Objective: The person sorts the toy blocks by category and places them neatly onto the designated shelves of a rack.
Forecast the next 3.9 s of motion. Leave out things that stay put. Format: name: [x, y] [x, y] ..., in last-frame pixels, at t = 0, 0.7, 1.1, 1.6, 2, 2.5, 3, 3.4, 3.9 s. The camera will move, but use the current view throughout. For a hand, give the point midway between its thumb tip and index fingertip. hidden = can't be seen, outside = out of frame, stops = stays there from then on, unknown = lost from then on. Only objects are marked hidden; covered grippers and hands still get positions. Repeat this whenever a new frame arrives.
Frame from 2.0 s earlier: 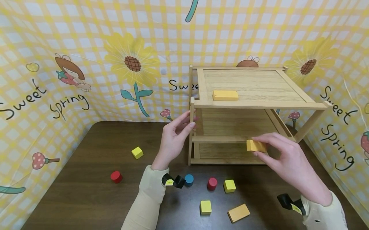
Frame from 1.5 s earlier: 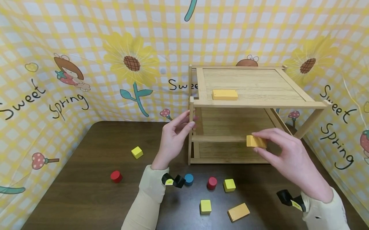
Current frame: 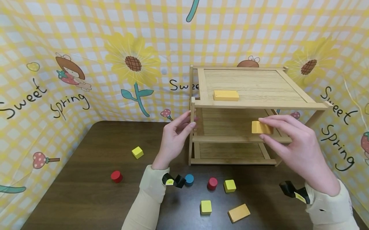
orange rectangular block: [262, 128] [267, 121] [269, 117] [271, 111] [270, 106] [269, 99] [268, 95] [265, 94] [263, 93]
right hand: [252, 129] [258, 121] [261, 117] [262, 112] [261, 108] [261, 101] [257, 98] [254, 95] [252, 94]

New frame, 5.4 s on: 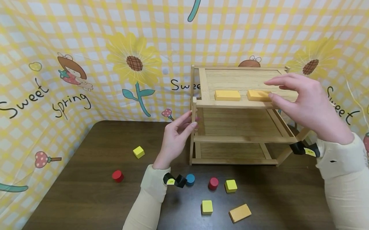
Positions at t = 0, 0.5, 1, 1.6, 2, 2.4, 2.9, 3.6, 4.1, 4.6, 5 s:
right hand: [260, 89] [264, 90] [267, 98] [262, 120] [243, 139] [234, 151] [229, 167] [227, 184] [226, 195] [225, 205] [227, 210]

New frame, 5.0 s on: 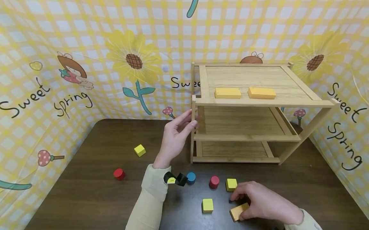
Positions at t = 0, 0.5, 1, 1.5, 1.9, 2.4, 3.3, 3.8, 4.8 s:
orange rectangular block: [239, 211] [239, 211] [239, 209] [238, 206] [238, 204] [238, 199] [243, 181] [245, 175] [248, 167]
right hand: [227, 209] [230, 211] [230, 211] [229, 207] [227, 204] [226, 198] [231, 180] [233, 174] [237, 166]

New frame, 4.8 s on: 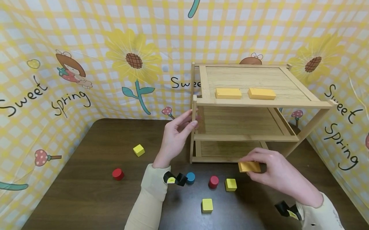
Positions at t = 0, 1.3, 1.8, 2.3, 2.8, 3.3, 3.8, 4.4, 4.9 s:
orange rectangular block: [249, 167] [259, 150] [262, 142] [269, 131] [278, 121] [285, 113] [292, 104] [297, 94] [295, 90]
right hand: [237, 166] [248, 150] [250, 141] [257, 131] [265, 122] [273, 113] [282, 104] [285, 94] [283, 92]

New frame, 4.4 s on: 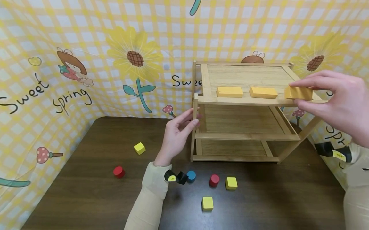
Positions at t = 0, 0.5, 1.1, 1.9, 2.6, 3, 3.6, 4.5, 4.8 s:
right hand: [287, 93] [285, 91] [282, 93] [281, 93] [282, 84] [275, 92] [258, 111] [249, 133] [245, 140]

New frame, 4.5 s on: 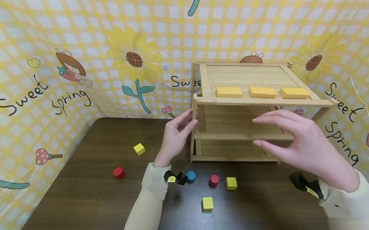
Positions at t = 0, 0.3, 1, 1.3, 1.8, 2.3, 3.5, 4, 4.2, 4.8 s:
right hand: [248, 133] [244, 140] [241, 150] [240, 152] [238, 154] [229, 166] [224, 181] [225, 183] [225, 182] [226, 179]

